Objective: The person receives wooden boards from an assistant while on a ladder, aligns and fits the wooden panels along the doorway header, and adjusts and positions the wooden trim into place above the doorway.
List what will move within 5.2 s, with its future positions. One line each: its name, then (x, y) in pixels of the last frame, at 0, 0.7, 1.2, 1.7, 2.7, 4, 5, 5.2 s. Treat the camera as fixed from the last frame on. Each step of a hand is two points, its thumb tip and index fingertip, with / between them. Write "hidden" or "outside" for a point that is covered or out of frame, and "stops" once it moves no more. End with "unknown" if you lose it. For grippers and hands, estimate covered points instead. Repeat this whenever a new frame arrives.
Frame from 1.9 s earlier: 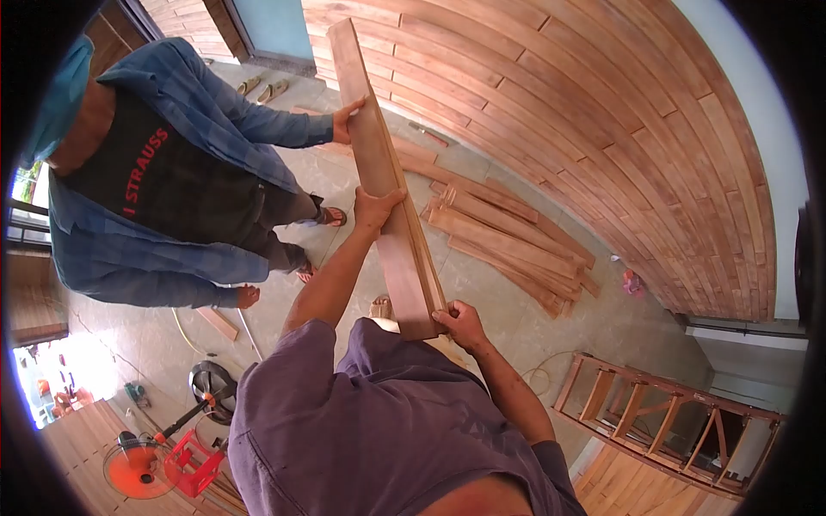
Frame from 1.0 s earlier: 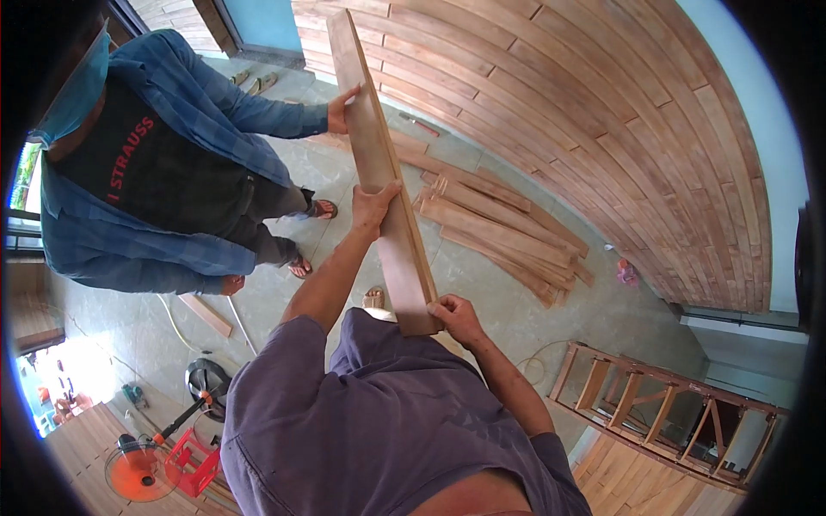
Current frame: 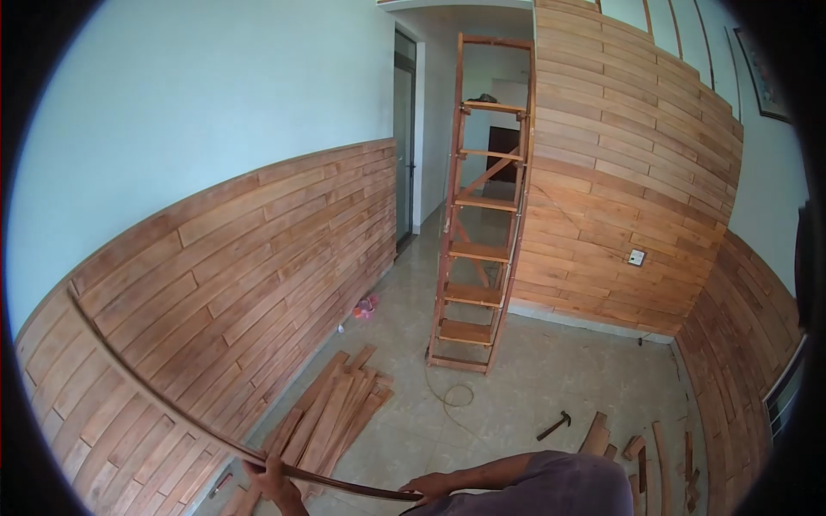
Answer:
long light wooden board: (252, 458) (402, 387) (419, 376) (420, 378) (438, 361) (408, 394) (413, 255) (411, 242)
long wooden board: (248, 454) (389, 386) (406, 375) (400, 378) (268, 462) outside hidden hidden
left hand: (270, 457)/(248, 450) (406, 447)/(380, 435) (415, 458)/(390, 443) (406, 454)/(384, 437) (301, 508)/(275, 498) outside (402, 262)/(406, 260) (395, 251)/(400, 250)
right hand: (414, 507)/(400, 493) (403, 417)/(389, 394) (408, 428)/(390, 414) (403, 419)/(393, 410) (428, 376)/(425, 372) (414, 397)/(428, 395) (435, 324)/(429, 324) (468, 372)/(477, 376)

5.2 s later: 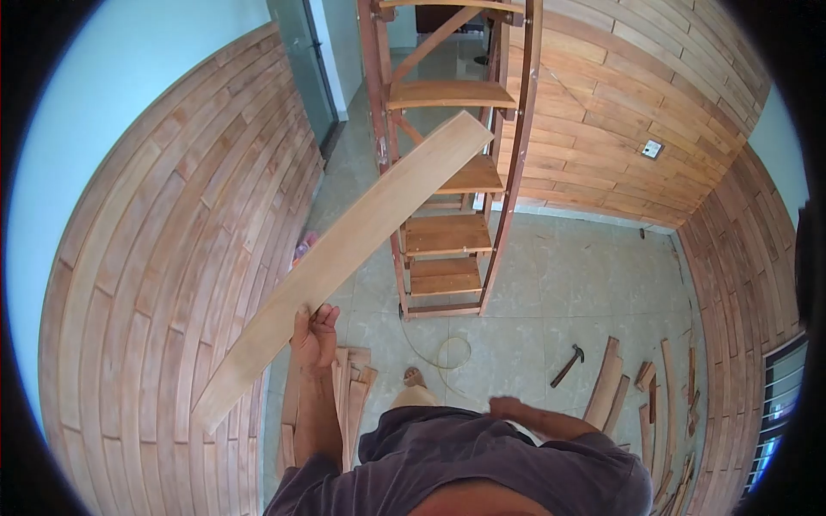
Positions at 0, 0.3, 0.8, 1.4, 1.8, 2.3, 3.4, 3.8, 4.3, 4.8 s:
long light wooden board: (325, 268) (319, 170) outside hidden hidden hidden hidden hidden hidden hidden
left hand: (300, 309)/(308, 301) (270, 225)/(278, 214) (231, 21)/(238, 11) unknown
right hand: (480, 417)/(491, 408) (487, 390)/(482, 388) (539, 9)/(541, 9) outside outside outside unknown

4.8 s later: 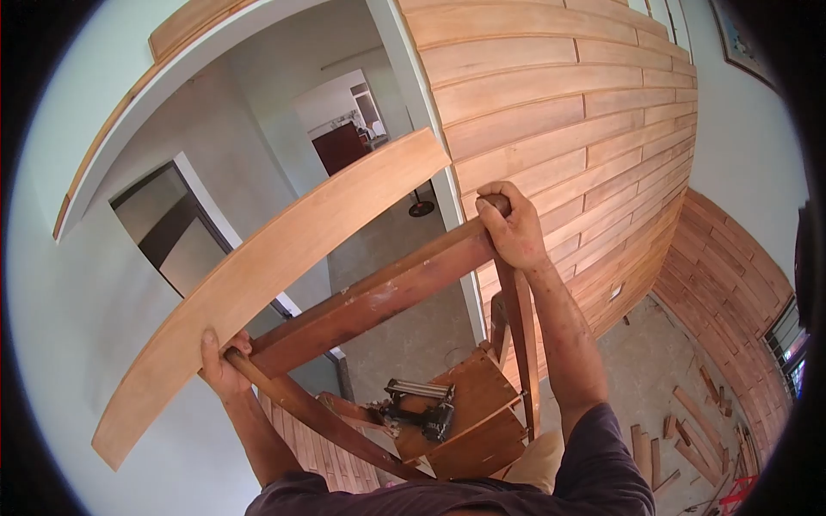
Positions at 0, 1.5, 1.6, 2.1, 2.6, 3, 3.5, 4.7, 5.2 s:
long light wooden board: (245, 281) (176, 100) (170, 95) (196, 48) (194, 55) (207, 42) (217, 37) (220, 49) (218, 48)
left hand: (206, 333)/(224, 324) (129, 142)/(136, 133) (133, 126)/(139, 117) (144, 99)/(152, 91) (142, 100)/(153, 100) (140, 100)/(148, 96) (134, 102)/(145, 100) (136, 124)/(145, 116) (133, 122)/(142, 117)
right hand: (486, 204)/(486, 195) (468, 185)/(479, 185) (436, 152)/(440, 153) outside/(299, 4) outside/(299, 5) outside/(301, 2) outside (300, 2)/(294, 6) (296, 2)/(290, 8)

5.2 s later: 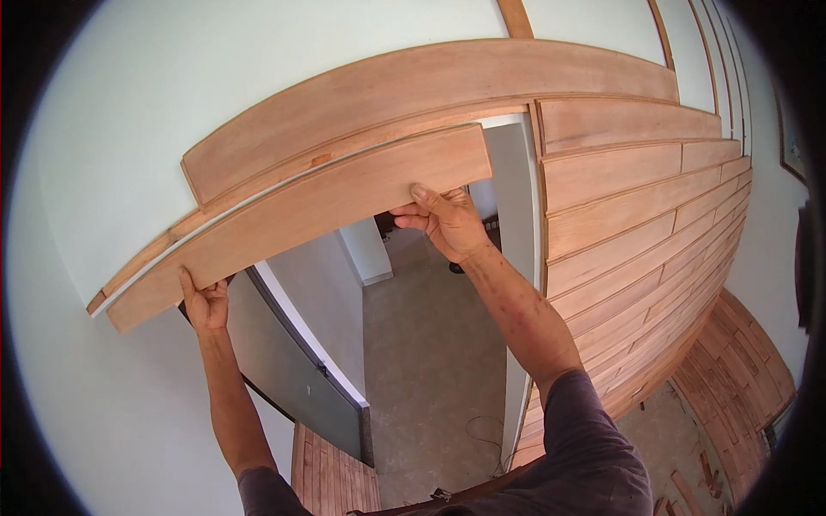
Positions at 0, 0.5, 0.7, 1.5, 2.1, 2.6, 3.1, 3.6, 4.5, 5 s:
long light wooden board: (294, 214) (290, 202) (288, 205) (291, 196) (338, 177) (291, 197) (244, 219) (278, 207) (297, 187) (316, 176)
left hand: (182, 272)/(191, 260) (173, 267)/(183, 254) (173, 266)/(180, 256) (177, 260)/(186, 245) (197, 242)/(207, 230) (202, 245)/(222, 232) (122, 311)/(133, 324) (110, 296)/(107, 304) (116, 305)/(136, 292) (129, 281)/(137, 271)
right hand: (419, 185)/(407, 187) (417, 175)/(406, 174) (417, 177)/(406, 176) (419, 168)/(409, 166) (470, 147)/(456, 155) (386, 178)/(376, 180) (387, 171)/(376, 167) (387, 169)/(373, 167) (381, 166)/(374, 166) (392, 166)/(379, 173)

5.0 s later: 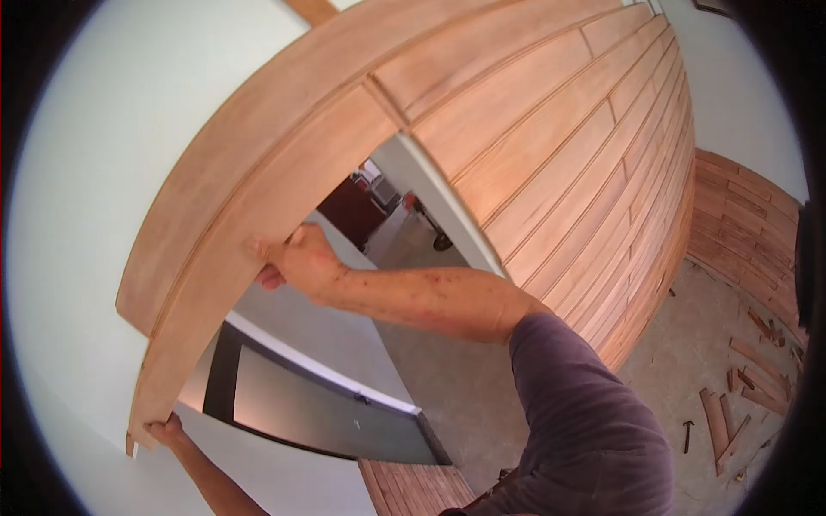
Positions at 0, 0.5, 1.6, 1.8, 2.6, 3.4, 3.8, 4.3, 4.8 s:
long light wooden board: (230, 258) (227, 262) (263, 309) (272, 303) (311, 369) (401, 452) (431, 459) (484, 451) (502, 466)
left hand: (142, 418)/(145, 407) (146, 409)/(149, 383) (190, 448)/(193, 423) (200, 438)/(201, 413) (254, 445)/(269, 423) (333, 456)/(347, 448) (419, 439)/(426, 439) (497, 459)/(500, 438) (500, 477)/(492, 456)
right hand: (253, 236)/(252, 246) (254, 241)/(253, 249) (326, 234)/(313, 238) (346, 210)/(332, 204) (348, 319)/(328, 292) (443, 462)/(427, 445) (461, 458)/(455, 440) (495, 464)/(489, 446) (529, 465)/(521, 463)

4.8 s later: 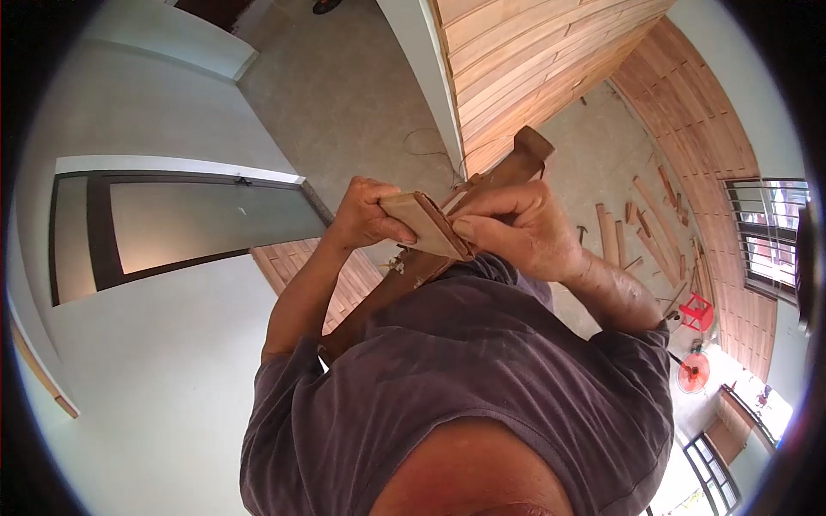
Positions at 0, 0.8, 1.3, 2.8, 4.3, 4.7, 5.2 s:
long light wooden board: (419, 228) (410, 219) (301, 143) hidden hidden hidden hidden
left hand: (415, 246)/(399, 215) (412, 236)/(409, 212) (355, 59)/(332, 67) unknown
right hand: (469, 228)/(454, 223) (464, 204)/(448, 205) (365, 52)/(349, 46) unknown

